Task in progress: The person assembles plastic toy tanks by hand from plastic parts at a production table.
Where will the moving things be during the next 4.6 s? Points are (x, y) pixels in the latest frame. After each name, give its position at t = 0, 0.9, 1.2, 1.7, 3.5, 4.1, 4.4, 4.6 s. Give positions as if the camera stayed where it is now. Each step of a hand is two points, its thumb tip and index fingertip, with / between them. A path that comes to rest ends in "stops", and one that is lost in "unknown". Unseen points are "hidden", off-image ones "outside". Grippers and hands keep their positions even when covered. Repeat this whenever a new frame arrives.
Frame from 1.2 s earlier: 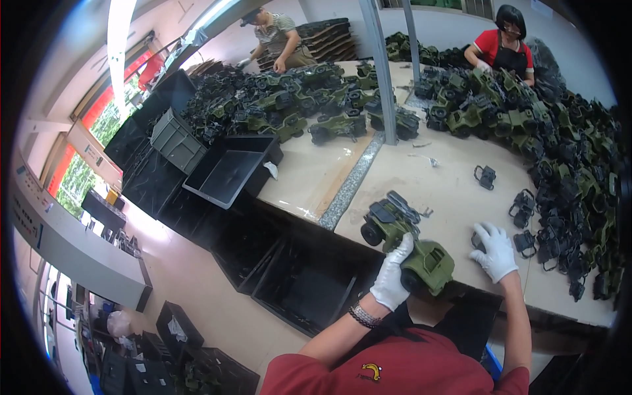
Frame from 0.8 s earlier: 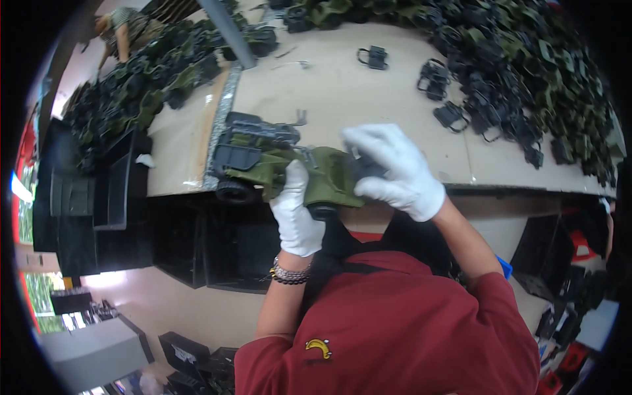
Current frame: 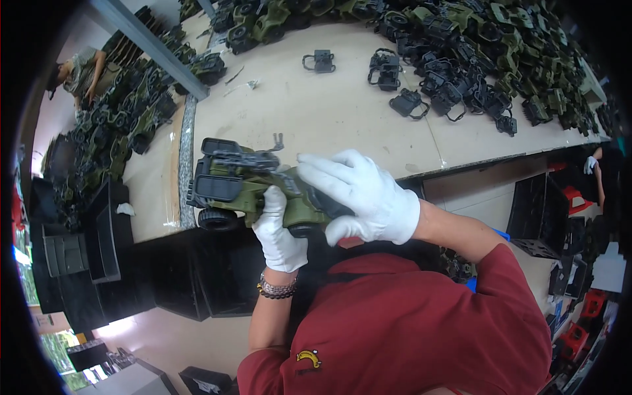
green toy military vehicle: (262, 188) (77, 144) hidden hidden hidden hidden hidden hidden
green toy military vehicle: hidden outside (298, 19) (323, 50) (258, 188) (290, 168) (291, 156) (173, 157)
black plastic frame part: (320, 61) (320, 61) (320, 61) (320, 61) (333, 189) (330, 151) hidden hidden
left hand: (264, 189)/(274, 167) (51, 179)/(70, 166) (150, 110)/(150, 112) (293, 130)/(291, 125) (283, 188)/(271, 170) (267, 172)/(301, 156) (332, 188)/(303, 159) (140, 160)/(164, 146)
right hand: (330, 247)/(307, 166) (303, 76)/(298, 43) (299, 13)/outside (340, 62)/(325, 29) (331, 208)/(300, 159) (306, 229)/(297, 160) (300, 200)/(295, 141) (329, 118)/(326, 67)

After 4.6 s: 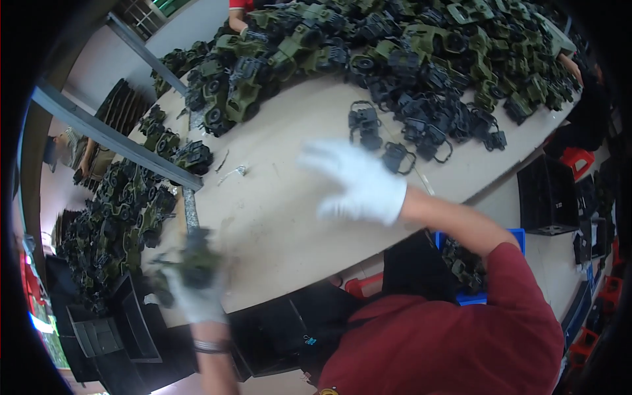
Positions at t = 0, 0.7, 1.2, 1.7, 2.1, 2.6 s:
green toy military vehicle: (210, 101) (210, 101) (220, 111) (243, 186) (249, 211) (255, 215)
green toy military vehicle: (246, 88) (246, 88) (257, 96) (297, 163) (305, 190) (305, 190)
green toy military vehicle: hidden (236, 51) (231, 60) (226, 120) (235, 155) (248, 152)
green toy military vehicle: hidden hidden hidden (291, 76) (321, 110) (346, 148)
left hand: (157, 270)/(174, 251) (185, 87)/(188, 96) (196, 76)/(213, 76) (212, 130)/(230, 125) (214, 167)/(213, 163) (247, 227)/(227, 210)
right hand: (317, 211)/(301, 158) (216, 40)/(235, 24) (223, 56)/(244, 38) (240, 129)/(263, 109) (279, 173)/(286, 157) (345, 234)/(321, 210)

